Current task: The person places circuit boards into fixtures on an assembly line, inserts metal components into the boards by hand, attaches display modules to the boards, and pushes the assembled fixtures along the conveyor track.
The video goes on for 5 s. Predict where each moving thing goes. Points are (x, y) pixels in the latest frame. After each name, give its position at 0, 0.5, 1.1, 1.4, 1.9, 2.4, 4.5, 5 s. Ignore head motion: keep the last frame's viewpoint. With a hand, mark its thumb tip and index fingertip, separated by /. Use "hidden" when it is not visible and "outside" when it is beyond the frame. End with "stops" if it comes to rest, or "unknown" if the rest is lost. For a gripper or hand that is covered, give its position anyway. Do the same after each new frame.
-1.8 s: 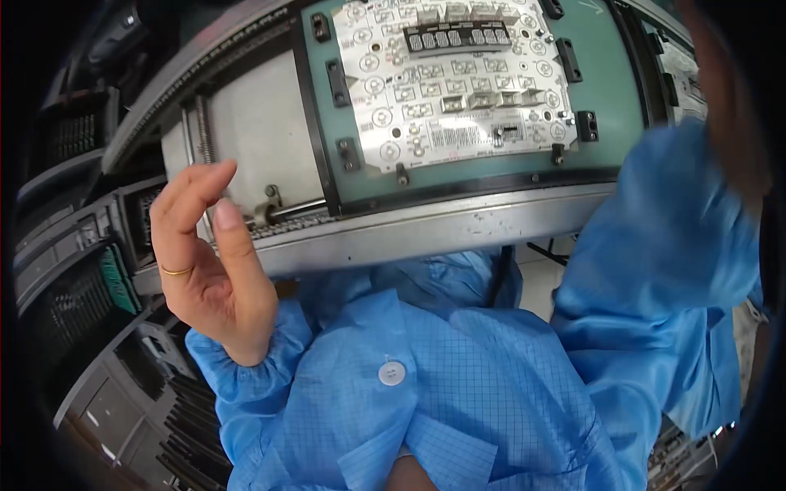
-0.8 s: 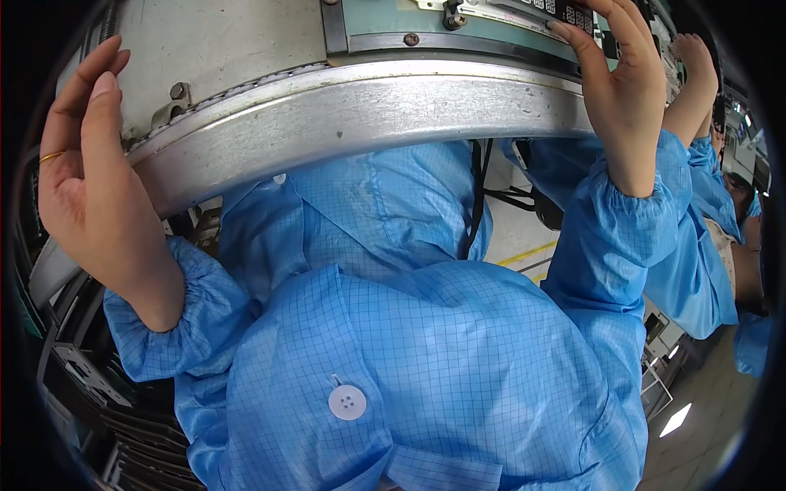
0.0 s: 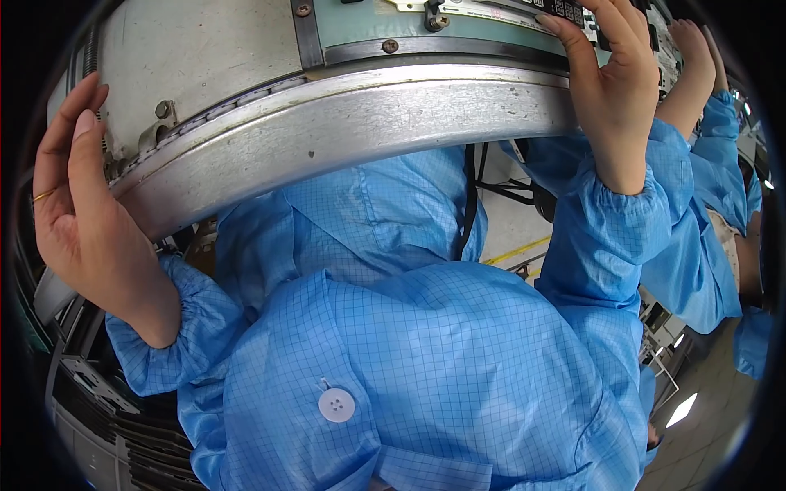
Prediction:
black and white segment display module: (556, 7) outside outside outside (542, 2) (543, 2) outside outside
left hand: (82, 121)/(87, 85) (83, 118)/(89, 83) (80, 130)/(86, 93) (78, 135)/(86, 97) (80, 136)/(91, 98) (80, 137)/(91, 101) outside outside
right hand: (555, 27)/outside (588, 26)/outside (549, 25)/outside (555, 22)/outside (583, 31)/(565, 2) (574, 33)/(561, 3) (532, 18)/outside (485, 15)/outside

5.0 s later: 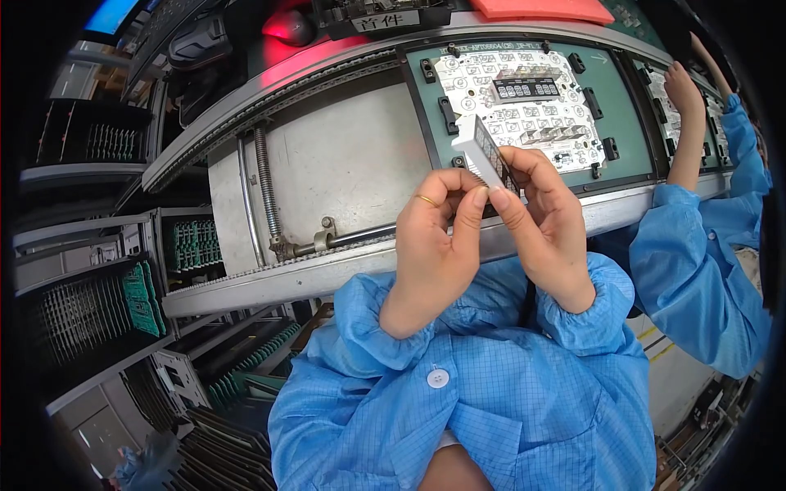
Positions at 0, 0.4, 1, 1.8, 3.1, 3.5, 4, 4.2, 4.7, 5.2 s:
black and white segment display module: (488, 160) (480, 152) (570, 165) (553, 162) (557, 163) (555, 160) (558, 159) (559, 160) (561, 155) (579, 154)
left hand: (479, 194)/(477, 189) (481, 194)/(479, 183) (427, 186)/(422, 172) (404, 186)/(400, 163) (403, 189)/(401, 168) (405, 189)/(402, 170) (405, 190)/(404, 171) (404, 192)/(404, 174) (406, 193)/(407, 175) (442, 220)/(465, 165)
right hand: (492, 197)/(493, 150) (492, 187)/(485, 152) (581, 182)/(573, 142) (568, 168)/(557, 139) (570, 167)/(563, 142) (571, 167)/(563, 141) (577, 164)/(565, 142) (576, 166)/(567, 149) (591, 167)/(570, 153) (569, 240)/(555, 223)

